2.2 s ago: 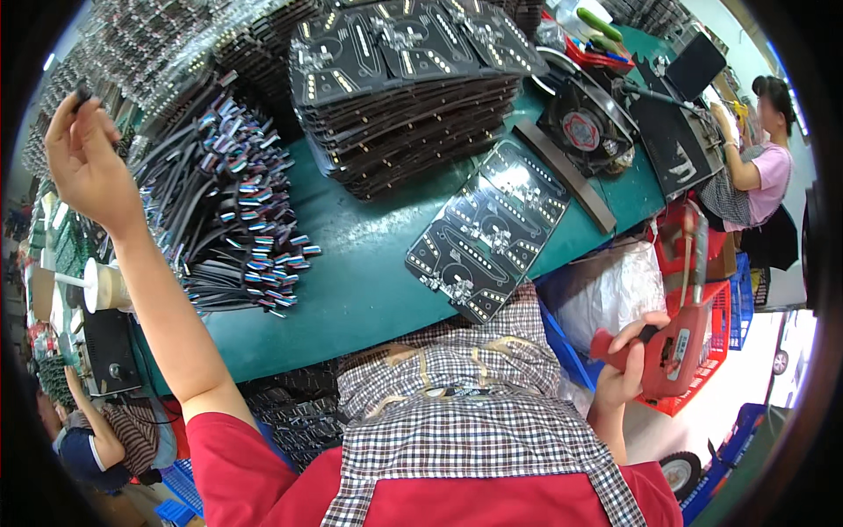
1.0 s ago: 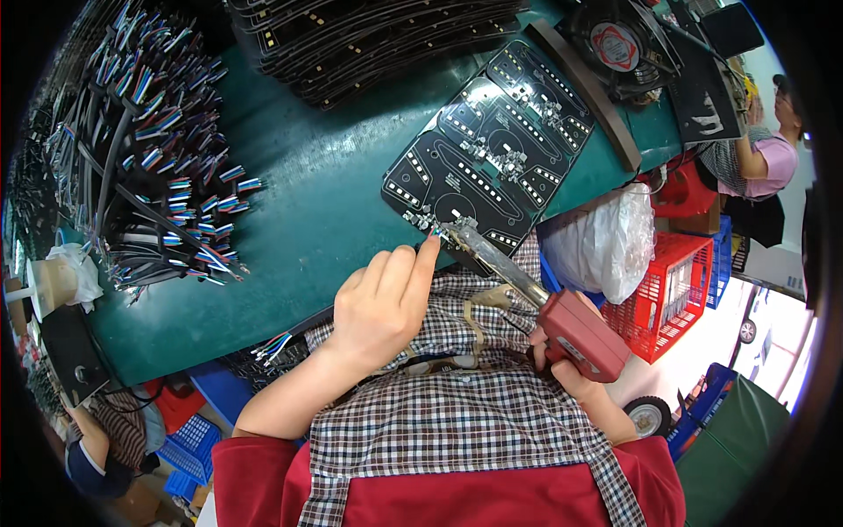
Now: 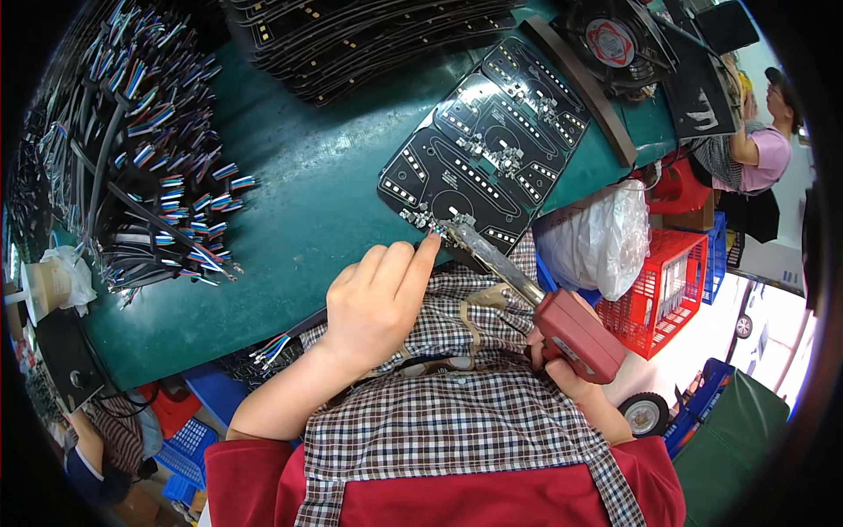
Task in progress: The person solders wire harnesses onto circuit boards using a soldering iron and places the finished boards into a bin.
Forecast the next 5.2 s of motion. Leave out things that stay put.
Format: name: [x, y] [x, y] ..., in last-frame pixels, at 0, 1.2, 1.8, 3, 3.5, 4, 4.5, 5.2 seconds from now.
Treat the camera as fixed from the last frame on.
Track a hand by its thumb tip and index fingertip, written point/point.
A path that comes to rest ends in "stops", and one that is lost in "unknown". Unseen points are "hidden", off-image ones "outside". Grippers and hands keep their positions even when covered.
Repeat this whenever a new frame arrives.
red soldering gun: [572, 332] [567, 345] [562, 347] [603, 321] [594, 316] [610, 312] [600, 292] [590, 292]
black wire harness with colored leads: [316, 320] [325, 331] [322, 329] hidden [357, 303] [357, 303] hidden hidden
black wire harness with colored leads: hidden hidden hidden hidden hidden [346, 285] [363, 277] [366, 281]
left hand: [412, 273]/[430, 233] [417, 262]/[431, 245] [415, 272]/[434, 243] [404, 271]/[399, 226] [126, 121]/[124, 79] [437, 230]/[476, 184] [450, 230]/[473, 175] [454, 226]/[470, 176]
right hand: [536, 367]/[554, 295] [531, 381]/[550, 314] [525, 379]/[547, 314] [584, 354]/[569, 306] [563, 348]/[559, 304] [574, 344]/[589, 278] [561, 328]/[573, 262] [552, 326]/[565, 263]

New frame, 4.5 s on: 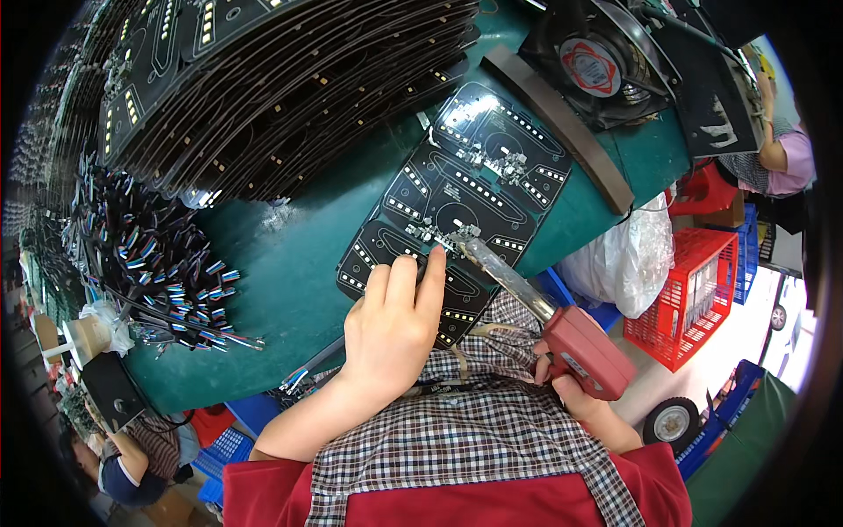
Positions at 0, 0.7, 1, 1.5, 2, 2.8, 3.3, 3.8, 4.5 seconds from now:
red soldering gun: [581, 348] [572, 345] [580, 347] [572, 348] [572, 350] [569, 354] [575, 347] [580, 350] [560, 347]
left hand: [417, 299]/[433, 248] [419, 296]/[431, 249] [423, 293]/[429, 248] [423, 290]/[431, 249] [427, 293]/[435, 254] [425, 295]/[442, 253] [432, 290]/[436, 256] stops
right hand: [536, 382]/[557, 315] [530, 378]/[550, 314] [539, 379]/[561, 311] [531, 376]/[545, 327] [532, 379]/[548, 325] [529, 381]/[551, 323] [532, 379]/[537, 336] [528, 383]/[553, 327] [526, 374]/[545, 319]

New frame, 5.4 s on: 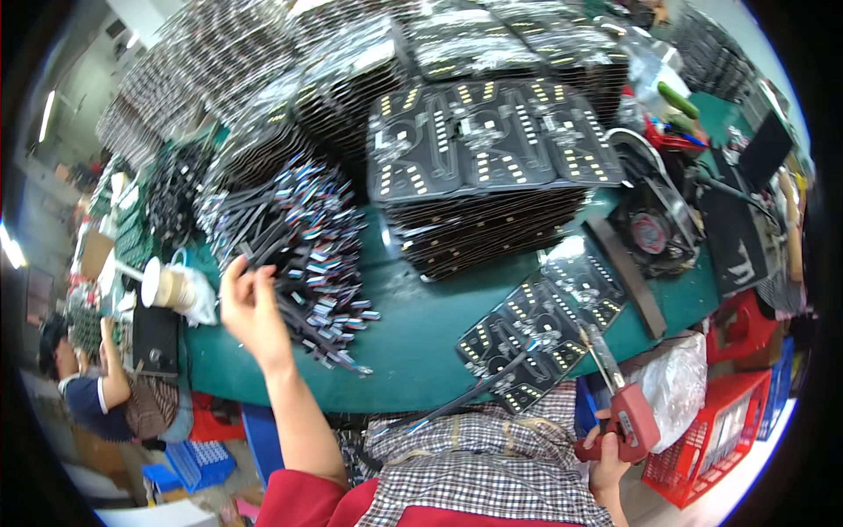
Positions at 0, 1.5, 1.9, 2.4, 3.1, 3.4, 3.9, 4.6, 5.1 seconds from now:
red soldering gun: [632, 416] [647, 400] [644, 396] [644, 398] [638, 396] [647, 393] [640, 394] [636, 399] [636, 405]
black wire harness with colored leads: [263, 253] [484, 349] [486, 352] [486, 354] [487, 353] [485, 352] [482, 353] [491, 346] [489, 348]
left hand: [260, 271]/[245, 255] [541, 334]/[566, 300] [544, 332]/[568, 301] [543, 333]/[566, 301] [543, 332]/[565, 299] [542, 333]/[565, 299] [546, 323]/[566, 303] [547, 331]/[568, 299] [547, 333]/[567, 301]
right hand: [608, 436]/[614, 409] [617, 419]/[631, 378] [611, 417]/[624, 378] [611, 417]/[623, 382] [601, 419]/[624, 376] [614, 418]/[628, 374] [610, 416]/[623, 375] [601, 419]/[625, 376] [603, 422]/[613, 389]

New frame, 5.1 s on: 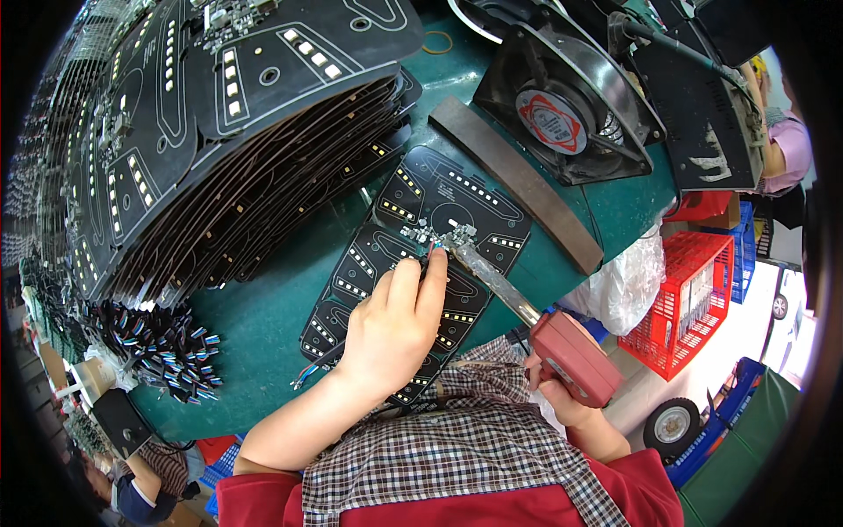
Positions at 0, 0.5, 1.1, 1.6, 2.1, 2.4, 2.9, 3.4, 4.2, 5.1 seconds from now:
red soldering gun: [572, 354] [578, 362] [559, 364] [602, 368] [565, 351] [559, 344] [554, 341] [579, 355] [619, 394] [569, 356]
black wire harness with colored leads: [337, 350] [342, 354] [341, 360] [345, 354] [336, 357] [331, 358] [323, 361] [324, 354] [405, 295] [405, 295]
left hand: [417, 297]/[431, 249] [421, 295]/[430, 251] [423, 295]/[436, 251] [428, 305]/[435, 255] [408, 307]/[427, 253] [405, 308]/[431, 253] [403, 304]/[436, 253] [400, 303]/[437, 255] [396, 379]/[433, 345] [423, 304]/[442, 261]
right hand: [529, 385]/[538, 332] [527, 382]/[537, 352] [515, 384]/[534, 336] [563, 406]/[572, 341] [535, 377]/[540, 332] [534, 365]/[528, 347] [525, 361]/[527, 338] [542, 380]/[548, 329] [587, 443]/[599, 351] [547, 391]/[553, 334]

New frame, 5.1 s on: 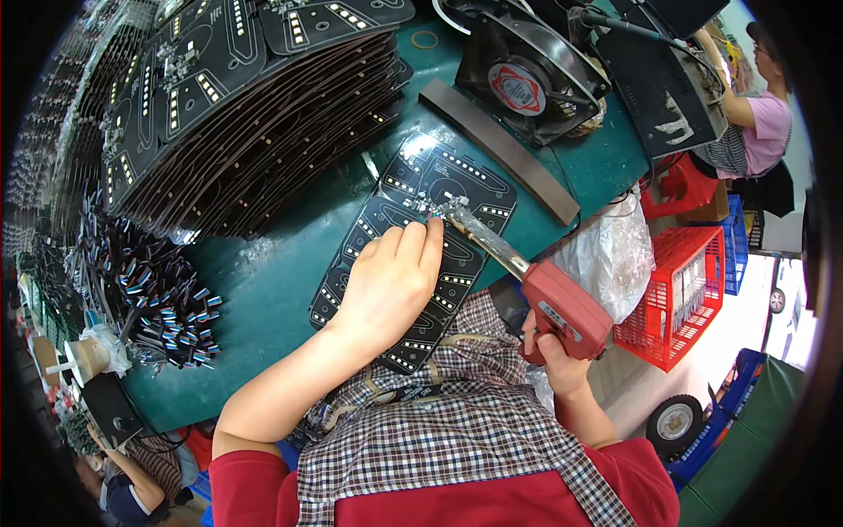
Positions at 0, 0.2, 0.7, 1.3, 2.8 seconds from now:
black LED circuit board panel: [415, 248] [415, 248] [415, 248] [397, 319] hidden
red soldering gun: [560, 306] [558, 306] [634, 329] [598, 203] [615, 174]
left hand: [417, 263]/[434, 219] [418, 263]/[435, 221] [422, 270]/[430, 219] [365, 390]/[402, 355] [251, 437]/[243, 431]
right hand: [542, 338]/[543, 289] [538, 337]/[537, 296] [578, 387]/[608, 285] [550, 204]/[628, 196] [580, 173]/[645, 166]

